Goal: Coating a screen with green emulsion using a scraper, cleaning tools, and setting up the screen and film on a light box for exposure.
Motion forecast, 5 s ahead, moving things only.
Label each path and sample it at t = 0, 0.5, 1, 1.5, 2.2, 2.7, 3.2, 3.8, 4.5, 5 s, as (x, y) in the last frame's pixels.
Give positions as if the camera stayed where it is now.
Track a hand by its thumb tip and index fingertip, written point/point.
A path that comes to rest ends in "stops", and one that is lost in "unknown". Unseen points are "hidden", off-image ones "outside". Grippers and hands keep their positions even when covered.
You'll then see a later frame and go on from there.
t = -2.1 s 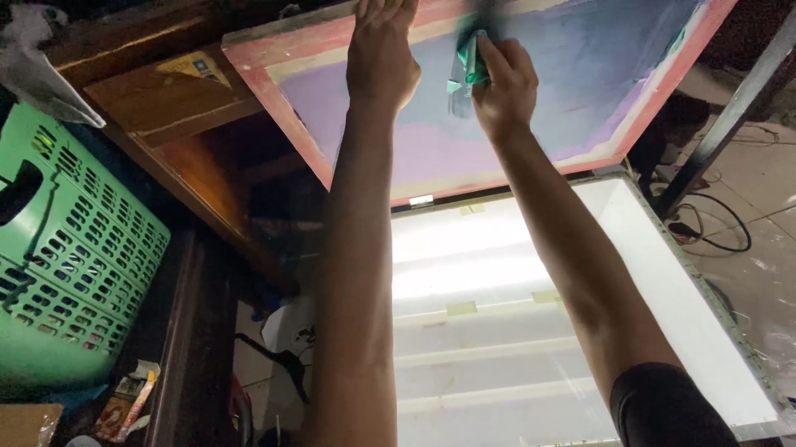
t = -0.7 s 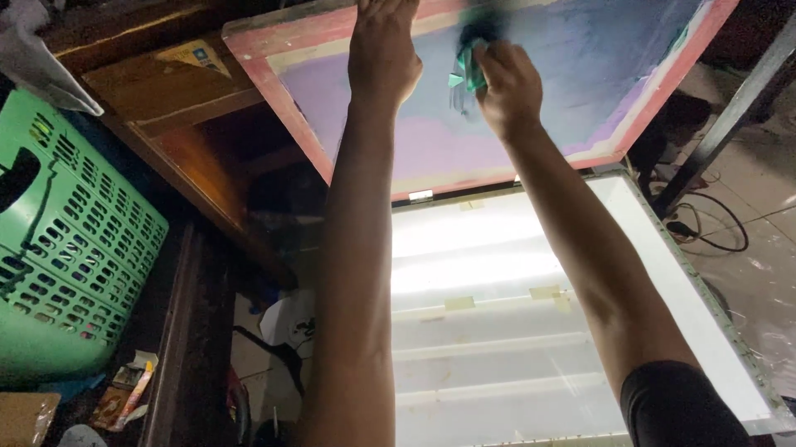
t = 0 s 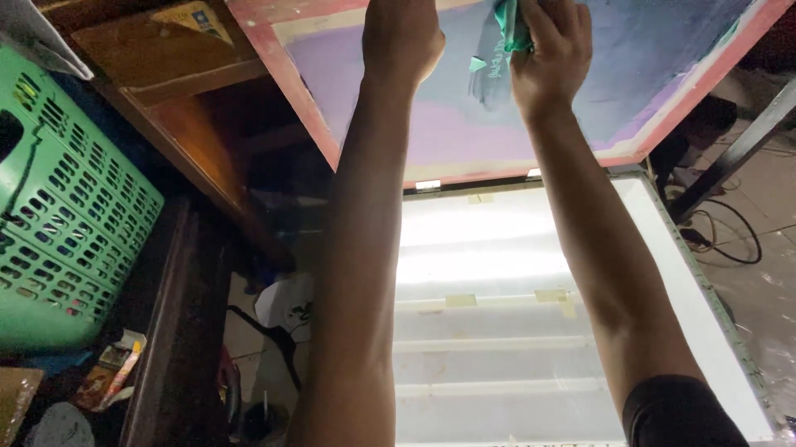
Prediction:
wooden silk screen frame: (504, 68) (516, 70) (515, 73) (513, 72) (510, 76) (508, 75) (512, 103) (541, 235) (522, 278) (461, 290)
green-stained rag: (510, 25) (494, 104) (491, 110) (495, 38) (505, 21) (490, 171) (551, 343) outside outside outside
left hand: (408, 28)/(419, 12) (424, 21)/outside (423, 19)/outside (426, 16)/outside (424, 16)/outside (415, 22)/outside (424, 75)/(453, 21) (467, 347)/(471, 352) (472, 408)/(469, 405) outside
right hand: (543, 20)/outside (516, 103)/(497, 93) (508, 113)/(492, 102) (528, 47)/(503, 23) (537, 20)/(510, 10) (498, 173)/(488, 163) (552, 326)/(546, 324) outside outside outside

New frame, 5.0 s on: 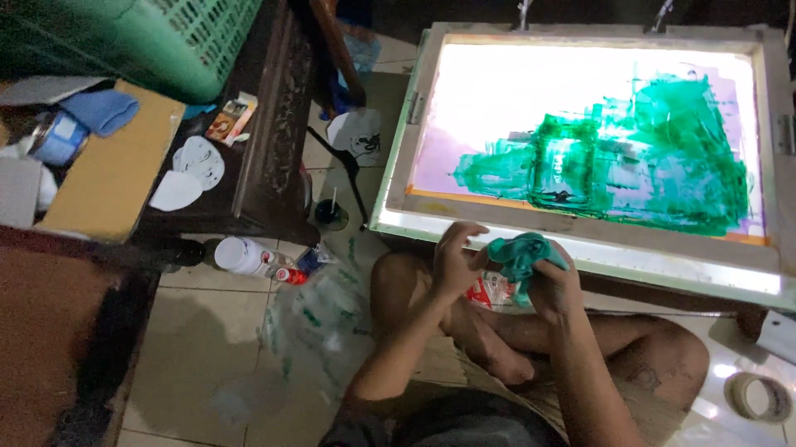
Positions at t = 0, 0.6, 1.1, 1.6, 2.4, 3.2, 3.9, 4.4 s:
wooden silk screen frame: (587, 137) (587, 137) (587, 137) (587, 137) (587, 137) (587, 137) (587, 137) (605, 134)
green-stained rag: (524, 258) (444, 281) (323, 363) (293, 415) hidden hidden hidden hidden
clear plastic bag with green print: outside outside hidden hidden hidden outside (622, 318) (546, 278)
left hand: (496, 245)/(489, 233) (446, 306)/(435, 282) (338, 362)/(320, 361) (332, 375)/(301, 377) (585, 371)/(591, 366) (566, 384)/(571, 380) (526, 295)/(525, 286) (538, 227)/(532, 231)
right hand: (527, 257)/(538, 249) (442, 289)/(441, 280) (380, 338)/(363, 329) (422, 314)/(422, 309) (770, 436)/(792, 432) outside (629, 329)/(648, 330) (600, 281)/(599, 269)

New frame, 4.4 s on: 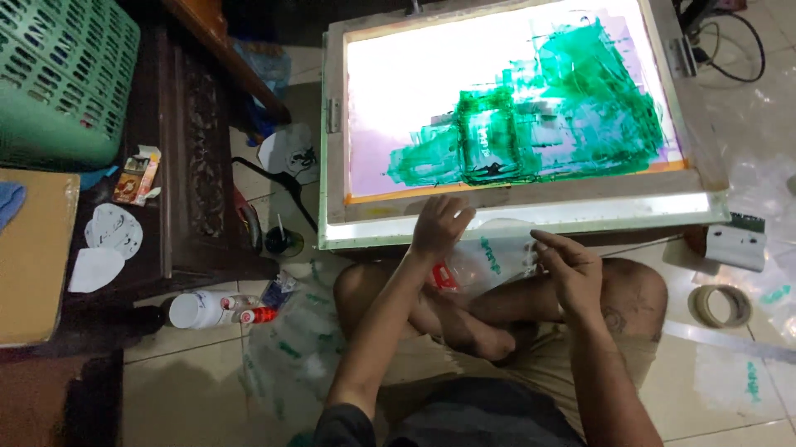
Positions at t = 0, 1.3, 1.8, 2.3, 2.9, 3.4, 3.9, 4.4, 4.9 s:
wooden silk screen frame: (504, 106) hidden hidden hidden outside stops
clear plastic bag with green print: (493, 256) (495, 208) (488, 181) (488, 186) (496, 166) (491, 173) (491, 155) (494, 149) (495, 149)
right hand: (540, 247)/(537, 235) (512, 200)/(513, 183) (504, 197)/(509, 173) (503, 205)/(508, 175) (526, 182)/(534, 164) (542, 173)/(550, 158) (537, 148)/(540, 133) (539, 137)/(548, 119) (528, 136)/(543, 119)

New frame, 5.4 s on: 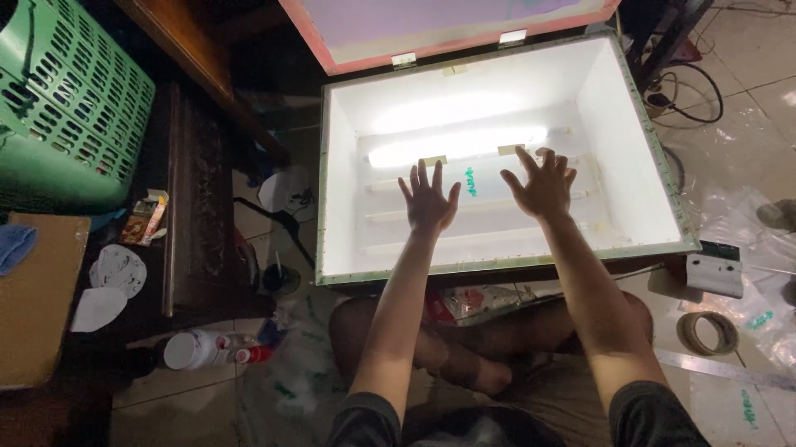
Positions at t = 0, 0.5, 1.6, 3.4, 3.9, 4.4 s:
wooden silk screen frame: (450, 25) (450, 25) (450, 25) (450, 25) (482, 13) outside
metal-handled squeegee: (714, 268) (714, 268) (714, 268) hidden hidden (763, 298)
left hand: (459, 183)/(439, 163) (440, 186)/(431, 169) (443, 186)/(432, 167) (457, 189)/(453, 188) unknown

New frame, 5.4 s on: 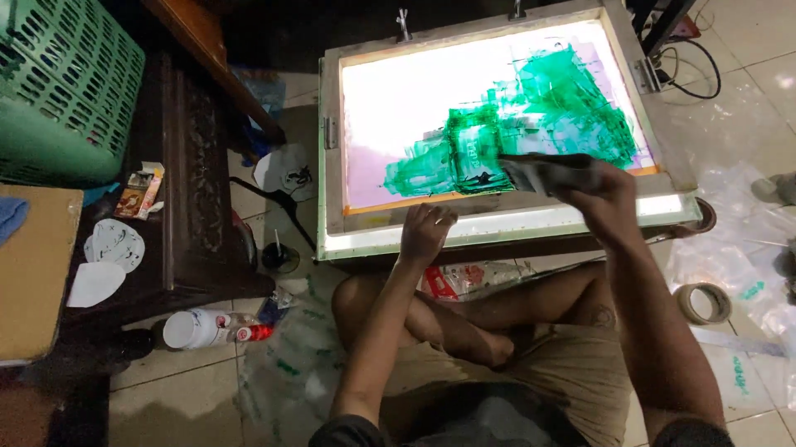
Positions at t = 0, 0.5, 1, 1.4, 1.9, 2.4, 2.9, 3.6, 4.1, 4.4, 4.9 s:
wooden silk screen frame: (488, 114) (483, 113) (484, 110) (478, 114) (476, 116) (480, 108) (471, 115) (474, 124) (491, 118) (496, 119) (503, 122)
metal-handled squeegee: (550, 173) (482, 180) (469, 111) (465, 128) (475, 183) (469, 111) (469, 135) (499, 175) (576, 145) (582, 164) (590, 182)
left hand: (454, 217)/(453, 218) (498, 215)/(499, 209) (496, 217)/(498, 208) (495, 218)/(500, 206) (493, 218)/(494, 209) (492, 217)/(496, 207) (492, 218)/(492, 207) (491, 221)/(495, 212) (494, 215)/(499, 209) (497, 216)/(499, 217) (498, 216)/(497, 220)
right hand: (560, 193)/(568, 180) (494, 176)/(493, 176) (486, 118)/(481, 116) (483, 124)/(486, 133) (490, 185)/(496, 181) (481, 111)/(486, 115) (489, 132)/(492, 139) (519, 176)/(505, 169) (570, 156)/(584, 145) (577, 164)/(586, 161) (589, 189)/(596, 184)

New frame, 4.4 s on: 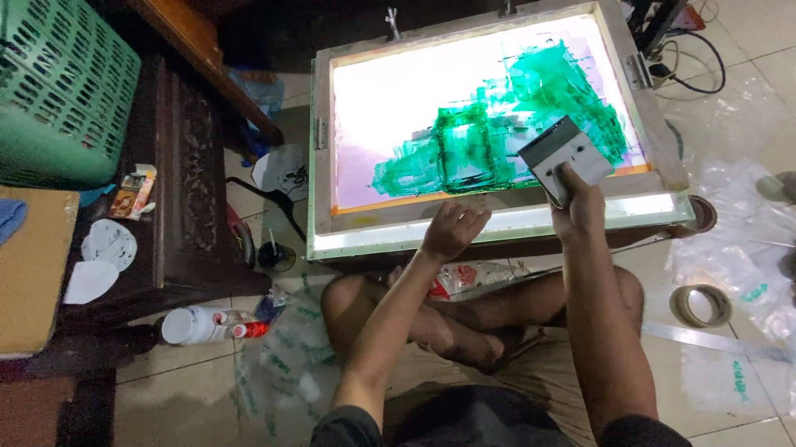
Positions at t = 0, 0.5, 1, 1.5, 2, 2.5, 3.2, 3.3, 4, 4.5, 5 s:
wooden silk screen frame: (479, 114) (484, 117) (491, 125) (491, 127) (491, 120) (489, 117) (484, 107) (479, 105) (483, 108) (484, 96) (485, 64)
metal-handled squeegee: (566, 159) (572, 177) (695, 227) (744, 232) (714, 212) (705, 215) (703, 207) stops
left hand: (483, 212)/(485, 213) (483, 212)/(483, 216) (486, 215)/(482, 219) (485, 217)/(482, 220) (481, 219)/(479, 218) (482, 217)/(479, 216) (480, 210)/(474, 215) (477, 208)/(473, 214) (474, 204)/(469, 208) (473, 186)/(467, 191) (471, 120)/(466, 127)
right hand: (562, 159)/(572, 156) (572, 185)/(580, 179) (727, 232)/(704, 229) (760, 244)/(756, 243) (721, 217)/(725, 225) (706, 221)/(711, 238) (538, 236)/(538, 230) (516, 228)/(518, 219) (480, 201)/(500, 195) (475, 196)/(496, 176) (474, 191)/(492, 166)

